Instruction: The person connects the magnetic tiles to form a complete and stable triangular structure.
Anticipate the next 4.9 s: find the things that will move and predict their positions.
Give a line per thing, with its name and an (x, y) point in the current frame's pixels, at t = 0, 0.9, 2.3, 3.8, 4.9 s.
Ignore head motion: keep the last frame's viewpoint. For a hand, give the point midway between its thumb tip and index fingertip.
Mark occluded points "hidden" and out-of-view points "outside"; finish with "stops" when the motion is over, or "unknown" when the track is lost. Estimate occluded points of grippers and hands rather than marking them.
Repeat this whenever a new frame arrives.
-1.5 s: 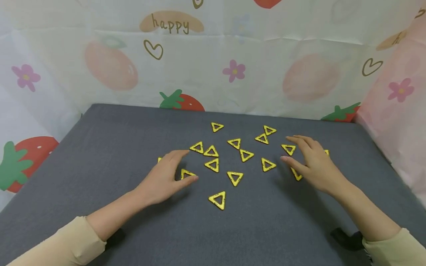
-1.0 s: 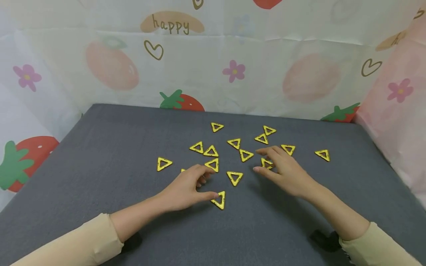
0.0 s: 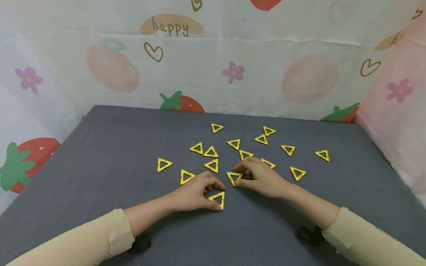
yellow and red triangular magnetic tile: (218, 199) (218, 199) (245, 205) stops
yellow and red triangular magnetic tile: (234, 177) (235, 177) (236, 175) (238, 175) (254, 192)
left hand: (222, 194) (220, 194) (240, 194) (237, 200) (238, 200)
right hand: (230, 173) (229, 176) (232, 175) (233, 174) (250, 184)

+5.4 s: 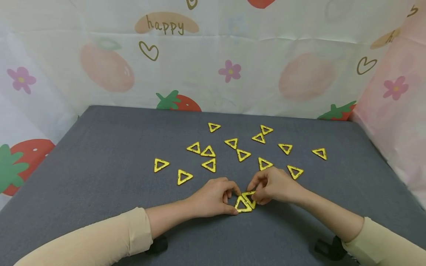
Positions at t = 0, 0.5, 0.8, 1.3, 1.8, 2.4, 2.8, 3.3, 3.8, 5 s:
left hand: (235, 200) (235, 200) (235, 200) (232, 198) (230, 196) (193, 167) (183, 170) (183, 172) (183, 173) (186, 170)
right hand: (246, 190) (243, 196) (241, 198) (239, 198) stops

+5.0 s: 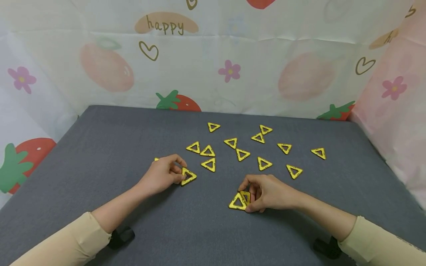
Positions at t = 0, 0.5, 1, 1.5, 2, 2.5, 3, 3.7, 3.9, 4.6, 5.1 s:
yellow and red triangular magnetic tile: (188, 176) (199, 179) (217, 185) (229, 191) (232, 194) stops
left hand: (186, 169) (195, 172) (213, 180) (224, 185) (227, 189) (230, 191) (233, 192) (233, 194) (232, 195) (231, 196) (218, 173)

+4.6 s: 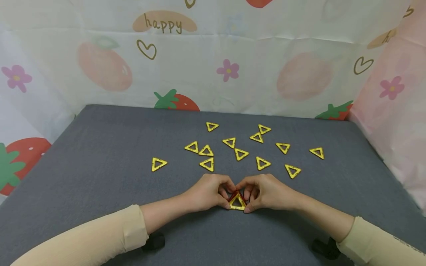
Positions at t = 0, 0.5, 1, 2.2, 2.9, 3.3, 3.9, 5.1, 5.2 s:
yellow and red triangular magnetic tile: (158, 164) (158, 164) (158, 164) (158, 164) (157, 163) (153, 160) (156, 157) (189, 164) (193, 167)
left hand: (230, 195) (216, 173) (173, 147) (157, 161) (157, 162) (152, 159) (154, 154) (189, 162) (192, 164)

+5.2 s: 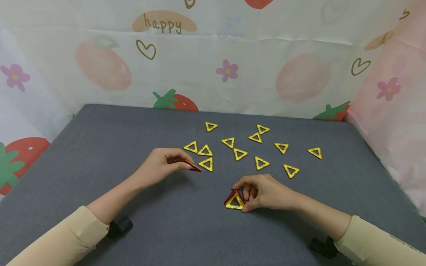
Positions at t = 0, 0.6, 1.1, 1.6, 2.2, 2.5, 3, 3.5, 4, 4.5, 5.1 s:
yellow and red triangular magnetic tile: (235, 202) (235, 202) (235, 202) (235, 202) (235, 202) (236, 203) (236, 203) (236, 203) (235, 199) (216, 174) (171, 145)
yellow and red triangular magnetic tile: (240, 197) (240, 198) (240, 198) (241, 197) (241, 198) (241, 198) (241, 197) (241, 197) (239, 194) (219, 170) (175, 141)
yellow and red triangular magnetic tile: (230, 197) (230, 197) hidden hidden hidden (233, 195) (233, 196) (233, 195) (231, 194) (212, 169) (168, 140)
yellow and red triangular magnetic tile: (192, 166) (219, 185) (234, 200) (235, 202) (237, 202) (237, 202) (237, 200) (237, 200) (235, 197) (216, 172) (171, 142)
left hand: (191, 164) (215, 179) (231, 193) (233, 197) (230, 195) (229, 198) (229, 199) (229, 199) (227, 196) (210, 172) (168, 142)
right hand: (233, 196) (232, 196) (232, 196) (234, 196) (234, 196) (238, 199) (238, 200) (238, 199) (236, 196) (216, 175) (176, 145)

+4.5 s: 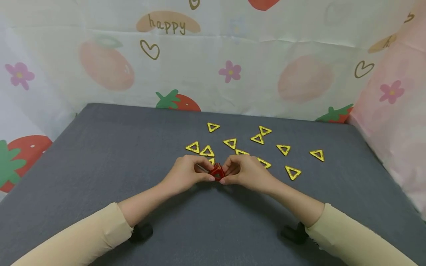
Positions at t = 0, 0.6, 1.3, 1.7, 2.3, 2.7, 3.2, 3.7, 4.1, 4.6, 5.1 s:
yellow and red triangular magnetic tile: (218, 175) (174, 145) (150, 141) (144, 146) stops
yellow and red triangular magnetic tile: (221, 171) (178, 141) (153, 137) (148, 142) stops
yellow and red triangular magnetic tile: (214, 170) (170, 140) (146, 136) (141, 141) stops
yellow and red triangular magnetic tile: (218, 173) (173, 142) (148, 138) (144, 144) stops
left hand: (212, 172) (171, 142) (148, 138) (144, 143) (144, 145) (145, 146) (146, 144) (146, 135) (150, 121) (181, 134) (202, 152)
right hand: (218, 175) (179, 145) (156, 140) (152, 144) (152, 145) (152, 145) (153, 145) (155, 139) (164, 128) (191, 125) (221, 133)

